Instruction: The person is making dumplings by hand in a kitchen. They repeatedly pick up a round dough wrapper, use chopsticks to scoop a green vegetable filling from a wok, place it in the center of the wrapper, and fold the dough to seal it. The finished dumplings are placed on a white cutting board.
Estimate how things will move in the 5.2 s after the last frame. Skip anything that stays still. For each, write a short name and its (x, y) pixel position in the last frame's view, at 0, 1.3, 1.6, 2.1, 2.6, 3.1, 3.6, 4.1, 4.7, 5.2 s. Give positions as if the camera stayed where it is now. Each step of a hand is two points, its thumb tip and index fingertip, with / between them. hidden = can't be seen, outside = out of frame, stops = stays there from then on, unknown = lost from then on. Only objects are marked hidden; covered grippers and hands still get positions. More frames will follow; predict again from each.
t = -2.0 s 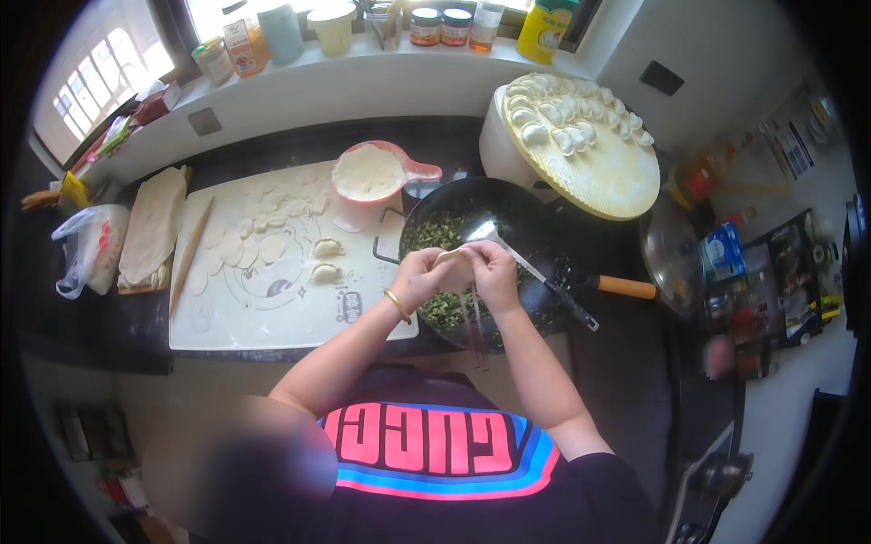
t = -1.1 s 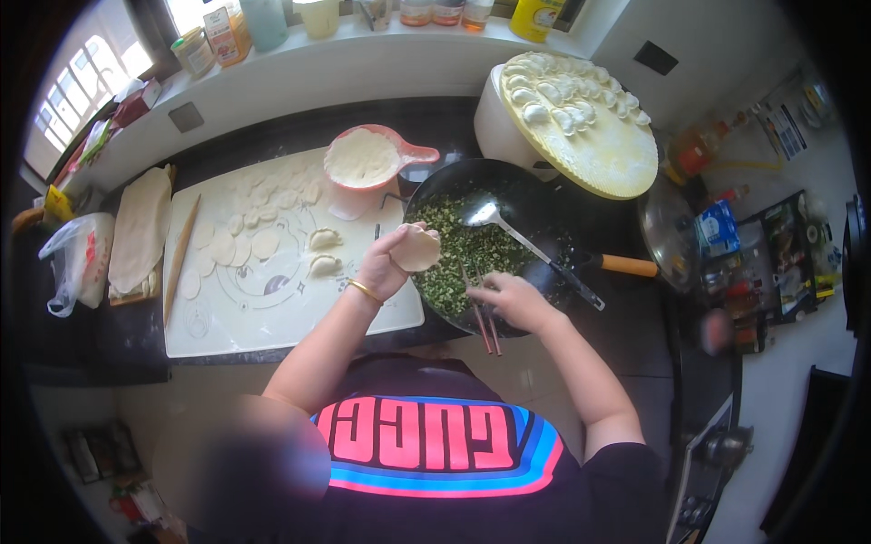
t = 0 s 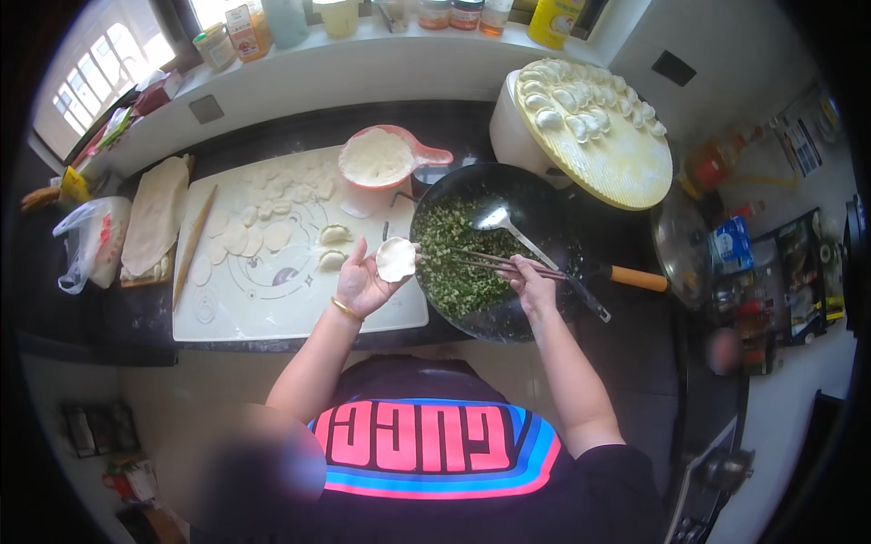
round dough wrapper (dumpling): (396, 258) (452, 246) (445, 247) (448, 260) (449, 263) (446, 260) (442, 259) (448, 265) stops
pair of brown chopsticks: (510, 264) (509, 270) (556, 281) (526, 265) (523, 269) (542, 263) (553, 270) (536, 266) (533, 268) (524, 264)
left hand: (361, 235)/(404, 238) (424, 208)/(466, 220) (416, 212)/(458, 226) (424, 220)/(461, 240) (425, 221)/(465, 242) (424, 224)/(461, 245) (419, 223)/(456, 242) (425, 225)/(463, 246) stops
right hand: (518, 258)/(514, 257) (539, 291)/(538, 282) (560, 269)/(556, 268) (563, 255)/(555, 259) (562, 252)/(552, 259) (582, 255)/(573, 257) (589, 264)/(580, 266) (572, 255)/(562, 259) (573, 259)/(562, 262) (562, 250)/(553, 256)

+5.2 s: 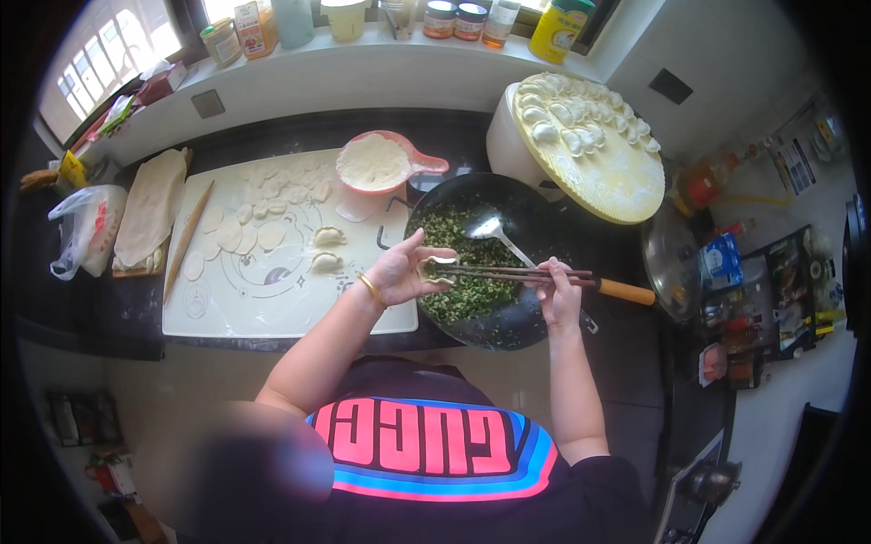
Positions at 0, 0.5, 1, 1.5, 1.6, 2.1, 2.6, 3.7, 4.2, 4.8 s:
round dough wrapper (dumpling): (440, 269) (428, 264) (444, 276) (439, 274) (438, 275) (449, 278) stops
pair of brown chopsticks: (514, 273) (495, 293) (476, 334) stops
left hand: (419, 230)/(454, 254) (413, 237)/(439, 248) (429, 273)/(460, 260) (432, 294)/(461, 260) (436, 295)/(463, 263) (458, 290)/(470, 260) (455, 279)/(462, 256) (460, 285)/(468, 261) (461, 287)/(469, 262) (468, 294)/(467, 252)
right hand: (552, 260)/(544, 266) (496, 304)/(499, 299) (456, 294)/(459, 284) (457, 289)/(462, 284) (456, 283)/(461, 278) (463, 283)/(465, 272) (494, 259)/(490, 248) (478, 278)/(479, 271) (476, 275)/(476, 268) (481, 272)/(479, 260)

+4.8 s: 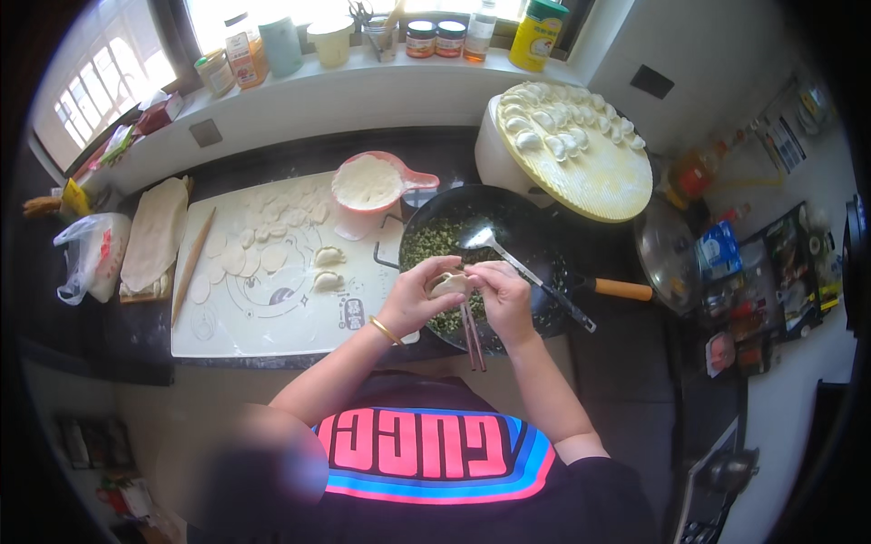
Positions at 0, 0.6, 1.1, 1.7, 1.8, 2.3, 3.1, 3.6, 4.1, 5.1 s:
left hand: (463, 300)/(460, 260) (464, 294)/(459, 257) (461, 291)/(464, 261) (460, 291)/(465, 261) (458, 292)/(465, 266) (456, 292)/(464, 274) (459, 297)/(446, 243) (455, 293)/(445, 241) (459, 302)/(457, 255) (458, 306)/(462, 268)
right hand: (474, 278)/(471, 267) (465, 277)/(466, 271) (466, 274)/(463, 265) (464, 271)/(461, 261) (465, 270)/(464, 263) (465, 267)/(464, 262) (455, 268)/(454, 264) (458, 272)/(460, 265) (458, 279)/(462, 277) (465, 287)/(468, 284)

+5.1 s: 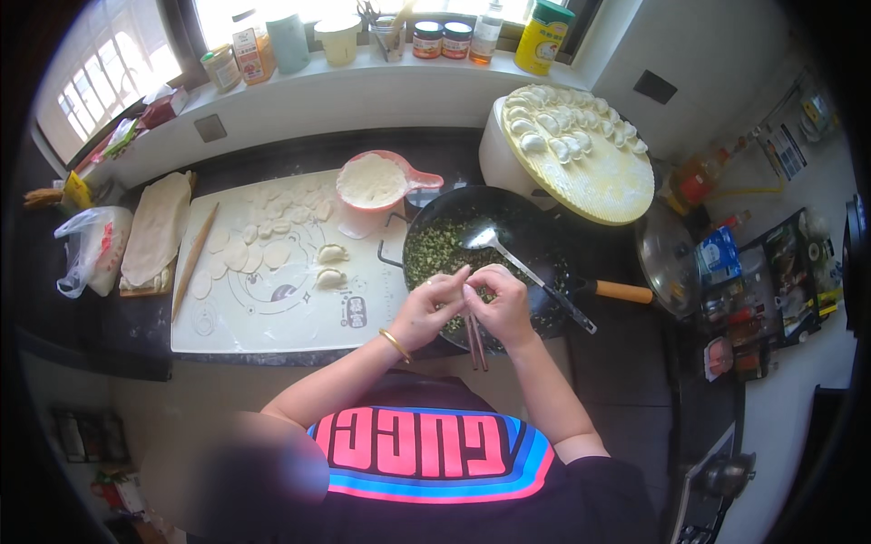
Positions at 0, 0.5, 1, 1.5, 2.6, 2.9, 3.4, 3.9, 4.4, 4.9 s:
round dough wrapper (dumpling): (275, 253) (275, 253) (275, 253) (275, 253) (275, 253) (277, 258) (281, 265) (289, 255) (386, 251) (447, 278)
left hand: (462, 306)/(466, 268) (472, 309)/(475, 275) (478, 314)/(475, 282) (462, 322)/(457, 287) (306, 287)/(308, 276) (312, 259)/(308, 245) (282, 259)/(279, 259) (279, 247)/(289, 244) (391, 260)/(397, 249) (443, 273)/(439, 261)
right hand: (469, 287)/(472, 285) (478, 290)/(480, 286) (487, 297)/(487, 294) (464, 297)/(463, 293) (351, 315)/(373, 283) (351, 315)/(373, 282) (351, 311)/(369, 282) (306, 246)/(307, 245) (406, 259)/(410, 236) (485, 313)/(469, 303)

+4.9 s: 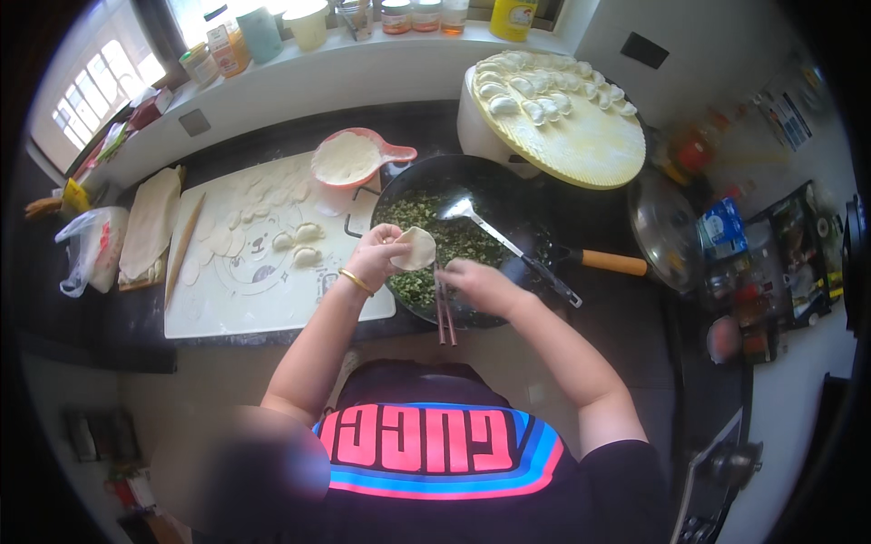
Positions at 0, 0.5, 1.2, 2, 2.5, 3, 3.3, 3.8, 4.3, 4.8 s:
pair of brown chopsticks: (444, 306) (502, 254) (483, 244) (483, 251) (485, 254) (462, 251) (497, 246) (504, 248) (486, 252) (484, 252)
round dough wrapper (dumpling): (414, 249) (383, 257) (366, 239) (369, 236) (412, 231) (410, 236) (412, 237) (407, 238) (411, 250) (405, 255)
left hand: (411, 244)/(408, 232) (390, 243)/(391, 242) (360, 229)/(366, 227) (358, 218)/(377, 215) (389, 200)/(425, 204) (384, 202)/(426, 212) (384, 203)/(426, 217) (380, 204)/(422, 220) (387, 207)/(428, 232) (381, 209)/(424, 234)
right hand: (460, 286)/(442, 275) (498, 248)/(496, 247) (486, 236)/(486, 236) (507, 245)/(500, 250) (500, 261)/(500, 257) (493, 275)/(494, 267) (537, 242)/(529, 244) (547, 244)/(537, 246) (530, 239)/(520, 244) (524, 234)/(516, 240)

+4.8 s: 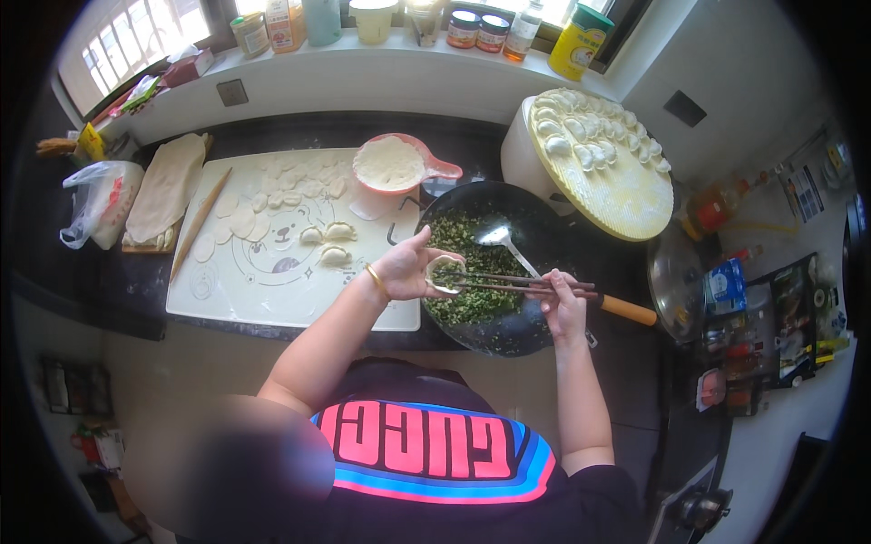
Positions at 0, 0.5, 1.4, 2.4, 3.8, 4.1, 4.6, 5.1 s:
pair of brown chopsticks: (520, 284) (518, 278) (468, 318) (473, 329) stops
round dough wrapper (dumpling): (445, 275) (440, 273) (434, 268) (461, 282) (478, 280) stops
left hand: (427, 224)/(465, 257) (422, 225)/(461, 258) (411, 229)/(448, 250) (468, 297)/(480, 252) (472, 278)/(482, 267) (472, 278)/(483, 267) (475, 284)/(485, 270) (479, 289)/(487, 270)
right hand: (558, 272)/(549, 276) (557, 265)/(548, 270) (470, 319)/(469, 309) (476, 286)/(481, 272) (494, 286)/(495, 279) (496, 287)/(498, 279) (496, 284)/(497, 277) (499, 280)/(502, 276)

